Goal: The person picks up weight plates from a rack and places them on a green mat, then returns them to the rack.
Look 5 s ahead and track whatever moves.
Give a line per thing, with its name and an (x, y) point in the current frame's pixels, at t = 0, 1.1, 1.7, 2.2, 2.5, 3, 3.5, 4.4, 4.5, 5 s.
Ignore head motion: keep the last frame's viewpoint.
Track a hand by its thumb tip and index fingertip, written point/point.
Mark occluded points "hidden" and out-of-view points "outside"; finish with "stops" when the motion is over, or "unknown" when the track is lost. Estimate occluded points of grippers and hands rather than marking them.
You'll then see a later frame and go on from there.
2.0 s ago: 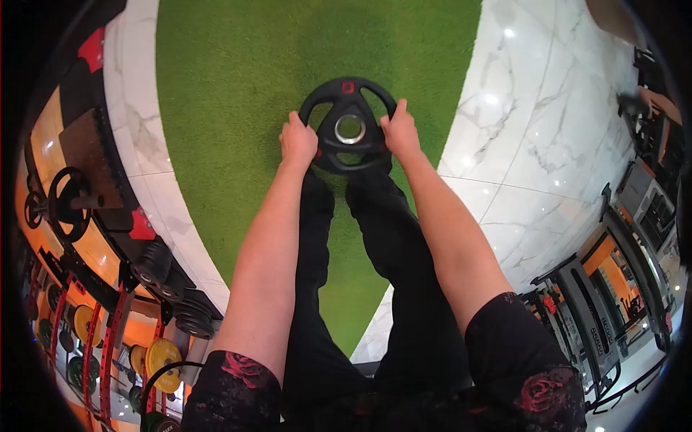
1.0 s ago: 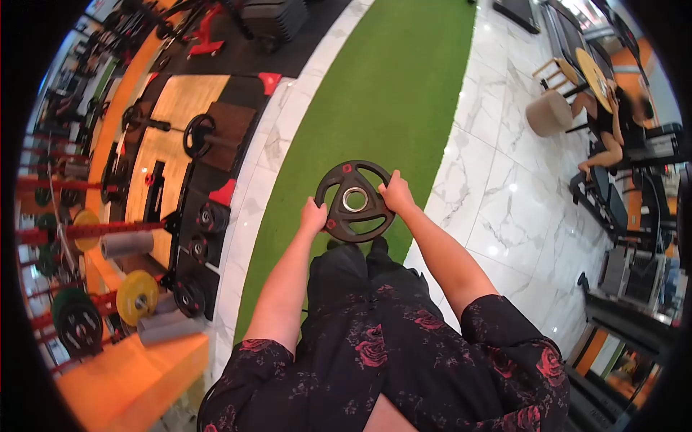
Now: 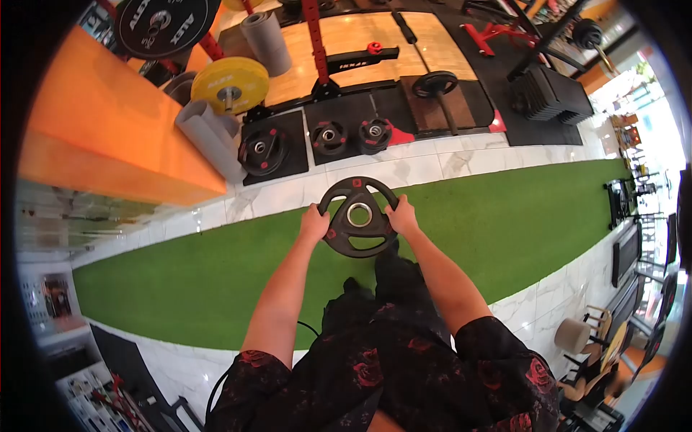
medium black tri-grip weight plate: (359, 215) (316, 133) (321, 132) stops
left hand: (328, 213)/(320, 211) (291, 133)/(285, 133) (304, 132)/(300, 132) (310, 135)/(308, 135) (311, 134)/(309, 135) (318, 130)/(311, 123) (347, 128)/(345, 120) (359, 128)/(357, 121) (360, 128)/(358, 121) (365, 131)/(360, 127)
right hand: (387, 207)/(398, 202) (334, 122)/(345, 117) (334, 125)/(341, 121) (339, 129)/(344, 126) (338, 130)/(344, 126) (343, 130)/(346, 128) (365, 133)/(369, 132) (381, 138)/(386, 138) stops

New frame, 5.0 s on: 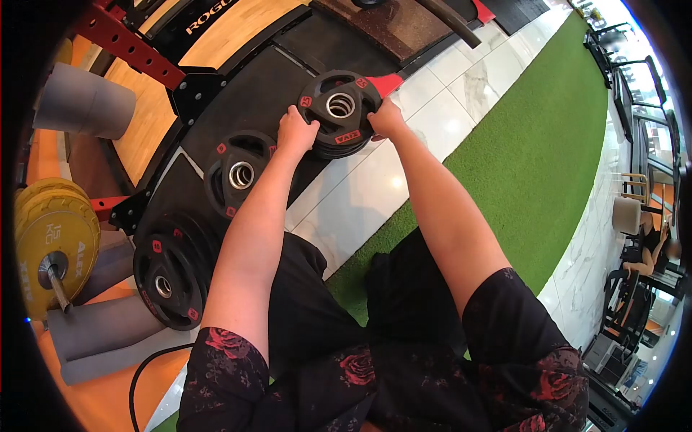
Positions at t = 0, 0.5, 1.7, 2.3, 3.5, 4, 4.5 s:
small black tri-grip weight plate: (339, 106) (371, 106) (509, 245) (507, 288) hidden (519, 287) (519, 287)
small solid black weight plate: hidden hidden (339, 116) (339, 116) (342, 115) (334, 112) (428, 140)
left hand: (317, 120)/(299, 117) (344, 115)/(326, 102) (500, 235)/(501, 221) (513, 278)/(514, 273) (342, 95)/(326, 79) (311, 116)/(294, 106) (414, 124)/(406, 123)
right hand: (370, 113)/(378, 106) (404, 124)/(410, 112) (515, 270)/(518, 266) (503, 302)/(504, 301) (427, 134)/(435, 123) (359, 115)/(364, 114) (460, 163)/(457, 164)

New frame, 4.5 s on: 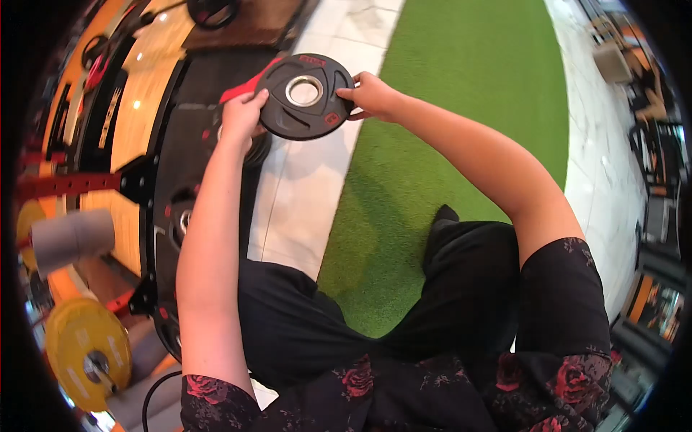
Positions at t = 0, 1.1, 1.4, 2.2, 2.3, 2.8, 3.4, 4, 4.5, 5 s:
small solid black weight plate: (305, 94) (542, 141) stops
small solid black weight plate: hidden (267, 118) (267, 118) (232, 131) (230, 132) (229, 132) (396, 101) (500, 258) (522, 258) (523, 255)
left hand: (266, 91)/(267, 95) (512, 134)/(507, 125) (461, 96)/(452, 90) (210, 139)/(192, 141) (214, 141)/(196, 143) (225, 138)/(199, 149) (389, 102)/(344, 92) (505, 243)/(490, 239) (523, 245)/(523, 234) (446, 127)/(440, 117)
right hand: (337, 91)/(340, 94) (540, 153)/(544, 146) (526, 132)/(525, 126) (256, 105)/(268, 93) (246, 118)/(263, 109) (232, 134)/(257, 101) (405, 102)/(434, 83) (508, 262)/(522, 269) (535, 263)/(541, 263) (519, 168)/(522, 162)

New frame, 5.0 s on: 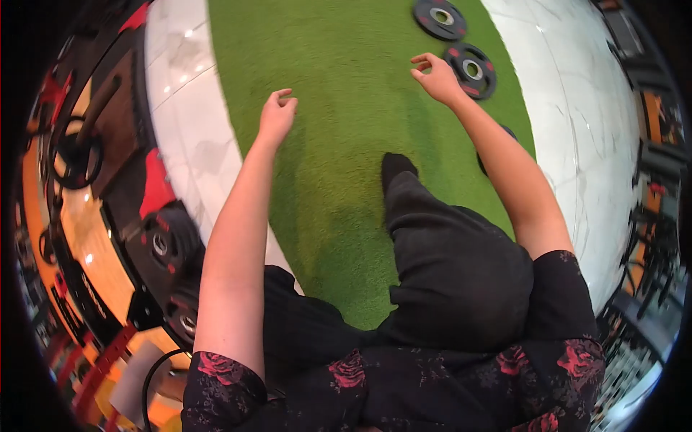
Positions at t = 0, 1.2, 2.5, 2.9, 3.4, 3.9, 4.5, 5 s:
small black tri-grip weight plate: (161, 244) (168, 238) (470, 212) (483, 211) (497, 213) (496, 212) (496, 212) hidden
left hand: (296, 98)/(288, 90) (165, 255)/(170, 258) (456, 201)/(456, 197) (476, 199)/(475, 193) (482, 211)/(495, 188) (460, 206)/(480, 186) (326, 122)/(317, 92) (158, 216)/(139, 214)
right hand: (414, 72)/(415, 62) (169, 236)/(163, 200) (477, 217)/(494, 225) (491, 218)/(508, 227) (474, 251)/(505, 249) (474, 251)/(504, 249) (481, 181)/(487, 176) (200, 130)/(200, 108)

